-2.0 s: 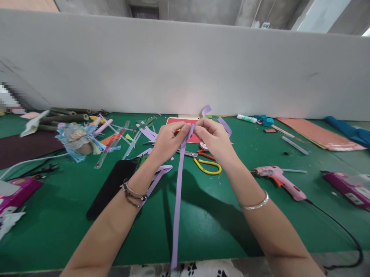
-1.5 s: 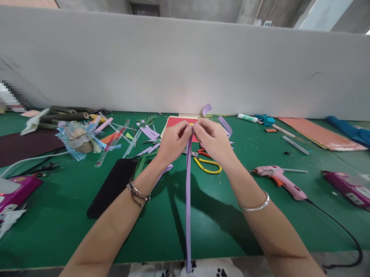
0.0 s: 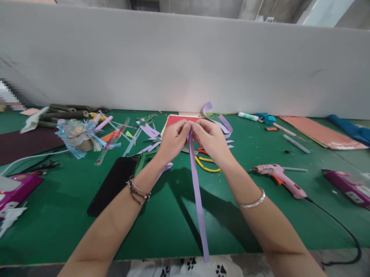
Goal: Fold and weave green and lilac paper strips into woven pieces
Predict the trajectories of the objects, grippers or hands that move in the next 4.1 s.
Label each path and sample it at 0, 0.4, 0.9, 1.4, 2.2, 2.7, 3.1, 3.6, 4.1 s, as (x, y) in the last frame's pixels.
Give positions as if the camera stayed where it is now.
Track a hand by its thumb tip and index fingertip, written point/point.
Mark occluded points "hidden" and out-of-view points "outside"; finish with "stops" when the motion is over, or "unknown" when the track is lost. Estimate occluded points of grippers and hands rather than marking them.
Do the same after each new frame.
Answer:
lilac paper strip: (197, 191) (198, 183) (196, 188) (199, 186) (193, 175) (188, 186) (180, 184) (184, 178) (190, 177)
left hand: (191, 121)/(187, 137) (186, 118)/(180, 135) (188, 119)/(178, 136) (187, 119)/(180, 136) (189, 125)/(187, 132) (191, 127)/(187, 138) (189, 121)/(185, 138) stops

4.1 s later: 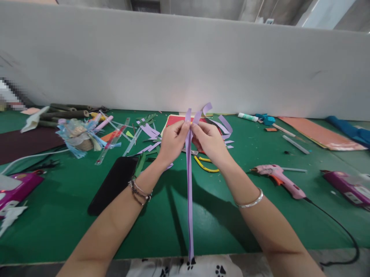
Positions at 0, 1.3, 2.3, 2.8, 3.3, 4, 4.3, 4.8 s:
lilac paper strip: (190, 177) (194, 165) (196, 149) (191, 141) (191, 143) (188, 129) (191, 142) (184, 122)
thin lilac paper strip: (195, 122) (199, 122) (199, 121) (198, 119) (199, 122) (203, 118) (202, 118) (197, 121)
left hand: (189, 121)/(184, 137) (194, 123)/(187, 141) (195, 125)/(189, 141) (189, 120)/(184, 137) (191, 123)/(186, 139) (195, 126)/(190, 143) (193, 127)/(188, 141) (187, 121)/(182, 137)
right hand: (191, 124)/(197, 136) (194, 120)/(200, 135) (191, 123)/(197, 134) (192, 122)/(197, 135) (191, 123)/(196, 135) (198, 119)/(203, 134) (194, 120)/(200, 134) (192, 124)/(198, 137)

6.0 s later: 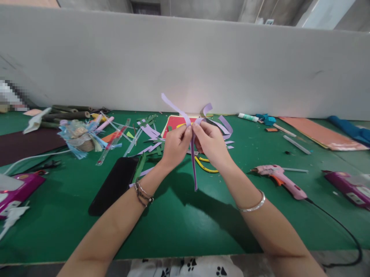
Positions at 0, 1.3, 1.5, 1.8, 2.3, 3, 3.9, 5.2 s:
thin lilac paper strip: (198, 122) (202, 120) (205, 118) (197, 122) (199, 121) (199, 122) (197, 122) (201, 121)
right hand: (192, 124)/(197, 136) (194, 122)/(200, 138) (199, 119)/(204, 137) (192, 124)/(198, 138) (195, 122)/(200, 138) (193, 123)/(199, 138) (192, 125)/(200, 139) (201, 121)/(205, 137)

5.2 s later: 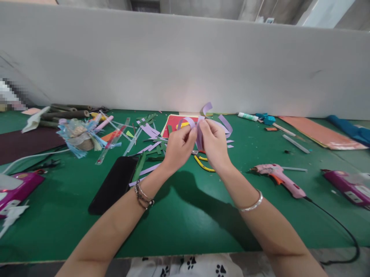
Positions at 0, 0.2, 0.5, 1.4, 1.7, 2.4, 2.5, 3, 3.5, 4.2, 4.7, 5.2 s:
lilac paper strip: (189, 121) (186, 119) (183, 118) (174, 113) (171, 108) (185, 114) (190, 117) (189, 139) (182, 174) (194, 167) (190, 178) (189, 178)
thin lilac paper strip: (201, 120) (196, 122) (196, 121) (196, 122) (194, 124) (225, 115) (231, 121) stops
left hand: (194, 127)/(186, 142) (191, 126)/(185, 140) (187, 123)/(183, 139) (183, 117)/(181, 135) (178, 108)/(180, 125) (186, 120)/(186, 133) (189, 124)/(188, 137) (184, 140)/(183, 153) (181, 163)/(178, 146) (190, 165)/(186, 180) (186, 178)/(178, 190) (186, 179)/(177, 189)
right hand: (201, 120)/(205, 136) (193, 124)/(200, 137) (193, 125)/(199, 138) (193, 123)/(198, 139) (195, 121)/(198, 132) (246, 94)/(239, 96) (235, 102)/(233, 98) (195, 142)/(193, 143) (202, 161)/(194, 159) (203, 164)/(193, 165) (197, 178)/(202, 184) (197, 177)/(208, 179)

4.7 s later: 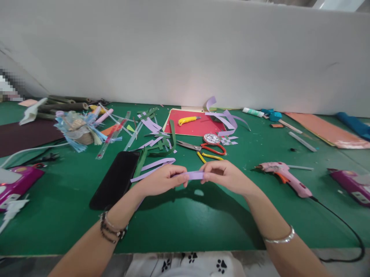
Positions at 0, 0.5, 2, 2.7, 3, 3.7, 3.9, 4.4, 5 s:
lilac paper strip: (195, 176) (193, 175) (190, 170) (191, 171) (190, 171) (192, 170) stops
left hand: (190, 176)/(182, 188) (190, 176)/(180, 186) (188, 172)/(186, 175) (189, 170)/(186, 177) (192, 172)/(188, 175) (192, 170)/(193, 173) (192, 168)/(192, 175) (191, 166)/(194, 168) (192, 166)/(194, 172)
right hand: (202, 176)/(207, 182) (201, 174)/(212, 177) (198, 174)/(201, 181) (194, 174)/(194, 176) (194, 175)/(195, 182) (196, 172)/(197, 182) (196, 171)/(199, 182) (194, 172)/(196, 181) (194, 170)/(194, 182)

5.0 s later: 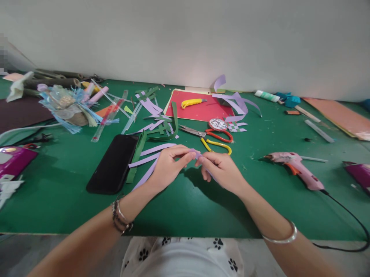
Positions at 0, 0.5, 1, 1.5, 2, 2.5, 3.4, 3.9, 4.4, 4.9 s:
lilac paper strip: (198, 156) (200, 161) (199, 160) (191, 149) (187, 142) (183, 140) (189, 138) (194, 164) (195, 160) (202, 159)
left hand: (196, 153)/(198, 160) (195, 153)/(198, 160) (195, 153)/(197, 159) (183, 140)/(182, 157) (173, 131)/(174, 140) (166, 128)/(169, 133) (164, 126)/(166, 134) (197, 160)/(196, 157) (195, 160)/(190, 174) (193, 159)/(189, 174)
right hand: (198, 158)/(197, 170) (198, 158)/(197, 171) (196, 160)/(196, 172) (199, 158)/(197, 170) (204, 151)/(204, 160) (203, 152)/(201, 157) (215, 145)/(216, 157) (204, 162)/(208, 175) (193, 156)/(212, 166) (205, 149)/(216, 168)

